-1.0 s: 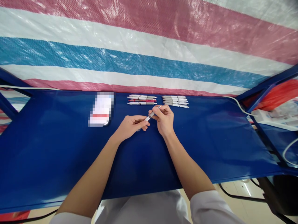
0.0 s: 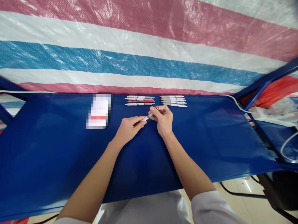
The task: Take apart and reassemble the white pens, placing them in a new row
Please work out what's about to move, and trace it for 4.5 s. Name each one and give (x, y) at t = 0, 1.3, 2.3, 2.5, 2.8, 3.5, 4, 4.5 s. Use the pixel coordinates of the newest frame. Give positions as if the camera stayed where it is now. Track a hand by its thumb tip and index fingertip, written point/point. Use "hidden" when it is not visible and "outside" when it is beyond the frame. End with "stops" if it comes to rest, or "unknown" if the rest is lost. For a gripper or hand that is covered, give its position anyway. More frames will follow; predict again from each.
left hand: (147, 122)/(147, 120) (149, 125)/(151, 126) (148, 124)/(150, 124) (147, 123)/(148, 122) (148, 124)/(150, 123) (147, 122)/(148, 120) (148, 125)/(151, 129) (147, 122)/(148, 121)

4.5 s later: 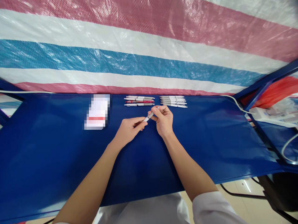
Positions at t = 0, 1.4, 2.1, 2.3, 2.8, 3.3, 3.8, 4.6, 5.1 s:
white pen with gray grip: (147, 119) (148, 122) (147, 123) (147, 121) (146, 118) (146, 119) (144, 116) (135, 112) (140, 111)
left hand: (147, 123)/(148, 122) (149, 124)/(150, 129) (147, 124)/(150, 130) (148, 124)/(148, 129) (145, 120)/(148, 120) (147, 122)/(148, 121) (144, 119)/(146, 116) (135, 109)/(133, 110) (141, 113)/(141, 111)
right hand: (154, 108)/(158, 111) (155, 110)/(155, 110) (153, 111)/(153, 109) (153, 111)/(154, 110) (154, 108)/(156, 109) (152, 109)/(156, 111) (153, 108)/(152, 105) (145, 117)/(145, 111) (156, 105)/(155, 105)

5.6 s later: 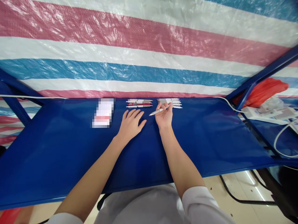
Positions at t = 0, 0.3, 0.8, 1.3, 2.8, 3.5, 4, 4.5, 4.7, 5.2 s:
white pen with gray grip: (161, 110) (159, 110) (159, 108) (159, 108) (157, 108) (157, 108) (155, 110) (152, 113) (151, 114) (153, 116)
right hand: (173, 101)/(169, 104) (177, 104)/(170, 108) (174, 104)/(170, 108) (175, 104)/(170, 109) (174, 104)/(170, 110) (176, 103)/(169, 108) (175, 103)/(166, 109) (171, 103)/(167, 101) (155, 115)/(151, 109) (153, 119)/(147, 118)

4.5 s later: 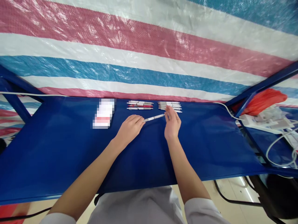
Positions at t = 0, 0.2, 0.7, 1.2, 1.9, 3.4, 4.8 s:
white pen with gray grip: (153, 118) (151, 119) (153, 122) (168, 114) (171, 111) stops
white pen with gray grip: (140, 108) (140, 108) (140, 108) (140, 108) (140, 108) (140, 108) (145, 112)
right hand: (172, 110)/(168, 107) (156, 120)/(152, 114) (153, 123)/(147, 122) (168, 116)/(164, 114) (171, 112)/(165, 111) (146, 123)/(145, 116) (153, 108)/(153, 107)

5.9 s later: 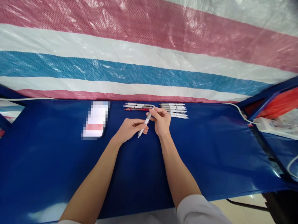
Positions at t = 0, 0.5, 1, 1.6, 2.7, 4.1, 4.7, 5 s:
left hand: (148, 125)/(149, 125) (148, 125)/(150, 124) (149, 122)/(150, 119) (149, 126)/(151, 127) (150, 126)/(149, 122) (147, 124)/(147, 122) (148, 125)/(148, 121) (147, 124)/(148, 124)

